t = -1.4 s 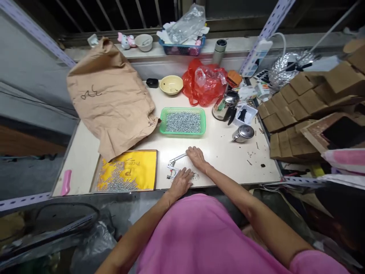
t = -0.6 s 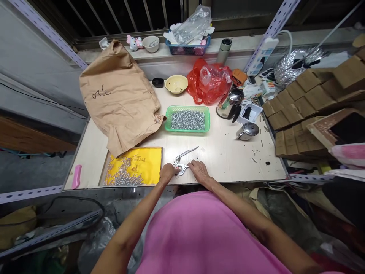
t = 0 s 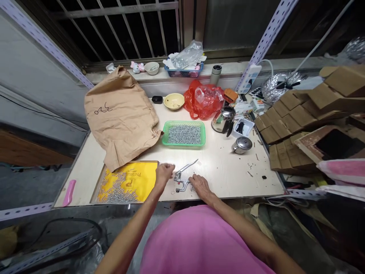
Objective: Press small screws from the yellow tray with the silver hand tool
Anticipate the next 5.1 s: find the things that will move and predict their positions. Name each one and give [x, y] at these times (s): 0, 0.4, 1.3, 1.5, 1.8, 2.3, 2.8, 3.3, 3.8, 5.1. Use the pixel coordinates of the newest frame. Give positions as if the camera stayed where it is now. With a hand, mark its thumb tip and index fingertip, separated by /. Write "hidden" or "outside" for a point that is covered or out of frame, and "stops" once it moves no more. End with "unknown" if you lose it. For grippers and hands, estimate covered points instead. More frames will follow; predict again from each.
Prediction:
left hand: [173, 165]/[173, 167] [148, 174]/[150, 172] [178, 182]/[179, 183] [176, 184]/[178, 185] [176, 183]/[178, 185] [181, 182]/[180, 186] [182, 185]/[179, 186] [183, 187]/[180, 189] [182, 185]/[180, 185] [193, 180]/[195, 174]
right hand: [195, 182]/[191, 181] [196, 183]/[191, 183] [195, 182]/[192, 181] [195, 182]/[192, 180] [196, 182]/[192, 180] [196, 181]/[192, 179] [196, 181]/[192, 179] [193, 183]/[188, 165] [193, 178]/[191, 172] [196, 178]/[196, 172]

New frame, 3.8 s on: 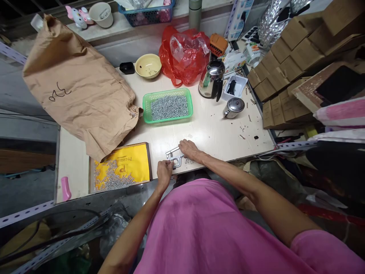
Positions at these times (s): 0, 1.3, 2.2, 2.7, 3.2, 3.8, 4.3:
silver hand press pliers: [173, 156] [177, 152] [171, 158] [163, 162] [165, 163] [166, 162] [168, 160]
left hand: [174, 162]/[172, 162] [184, 155]/[186, 149] [141, 175]/[145, 173] [115, 163]/[115, 165] [112, 167]/[113, 168] [130, 165]/[133, 165] [136, 166]/[138, 168]
right hand: [185, 154]/[181, 148] [187, 153]/[186, 147] [166, 167]/[169, 168] [159, 122]/[156, 112] [180, 156]/[179, 155] [181, 158]/[180, 158] [186, 160]/[184, 159]

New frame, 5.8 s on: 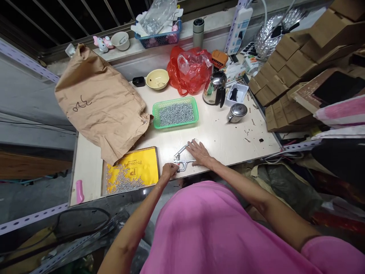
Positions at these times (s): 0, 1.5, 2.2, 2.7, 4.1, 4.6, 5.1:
small silver screw: hidden hidden hidden hidden [138, 171] [132, 179] [130, 178]
left hand: [178, 167]/[178, 170] [191, 158]/[191, 151] [190, 160]/[192, 153] [197, 175]/[200, 163] [137, 169]/[138, 170] [130, 177]/[133, 176] [128, 175]/[129, 178]
right hand: [193, 165]/[186, 148] [195, 154]/[193, 151] [194, 157]/[192, 150] [186, 149]/[184, 150] [138, 172]/[140, 176] [128, 179]/[137, 179] [131, 175]/[135, 176]

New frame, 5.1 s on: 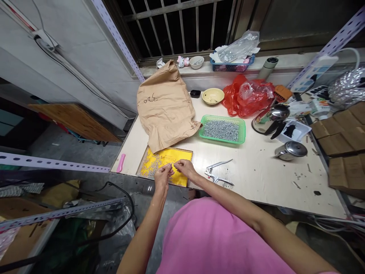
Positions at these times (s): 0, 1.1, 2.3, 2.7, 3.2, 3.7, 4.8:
silver hand press pliers: [213, 173] [216, 169] [216, 169] [216, 170] [216, 172] [223, 171] [219, 170]
left hand: [172, 164]/[170, 166] [215, 177]/[209, 180] unknown
right hand: [173, 165]/[174, 167] [231, 179]/[228, 179] [229, 181]/[227, 176] [224, 177]/[219, 160] [226, 175]/[222, 169] [229, 180]/[228, 165] [232, 173]/[231, 169]

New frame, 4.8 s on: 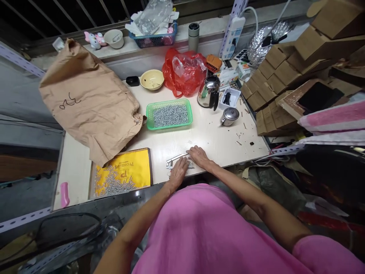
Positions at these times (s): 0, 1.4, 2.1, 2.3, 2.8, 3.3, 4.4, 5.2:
silver hand press pliers: [175, 161] [168, 169] [173, 168] [173, 167] [173, 166] [176, 163] [175, 163] [183, 159]
left hand: [186, 168]/[190, 162] [128, 180]/[129, 182] [128, 168]/[129, 170] [132, 168]/[132, 170] [145, 172]/[147, 173] [174, 170]/[171, 172] [176, 171]/[173, 173] [184, 164]/[184, 153]
right hand: [189, 158]/[188, 155] [167, 157]/[164, 155] [186, 171]/[184, 171] [186, 171]/[185, 170] [186, 171]/[185, 169] [189, 165]/[186, 165] [186, 166]/[180, 150] [189, 163]/[186, 151]

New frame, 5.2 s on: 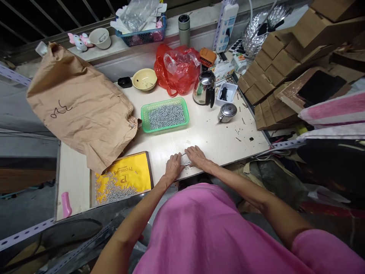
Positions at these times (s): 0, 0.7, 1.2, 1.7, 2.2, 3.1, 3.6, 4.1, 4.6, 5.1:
silver hand press pliers: [182, 161] [178, 162] [174, 164] [172, 167] [168, 174] [174, 166] [175, 166] [176, 165] [177, 167] [182, 161]
left hand: [184, 165]/[183, 154] [185, 163]/[186, 158] [190, 176]/[192, 167] [147, 180]/[150, 180] [133, 174]/[134, 175] [172, 171]/[172, 174] [173, 173]/[173, 176] [177, 174]/[175, 177] [176, 174]/[174, 178] [186, 167]/[186, 156]
right hand: [189, 164]/[185, 152] [189, 161]/[189, 157] [186, 148]/[186, 149] [171, 176]/[171, 177] [154, 151]/[154, 151] [190, 165]/[188, 165] [191, 165]/[188, 165] [189, 168]/[181, 150] [188, 166]/[186, 157] [189, 165]/[186, 155]

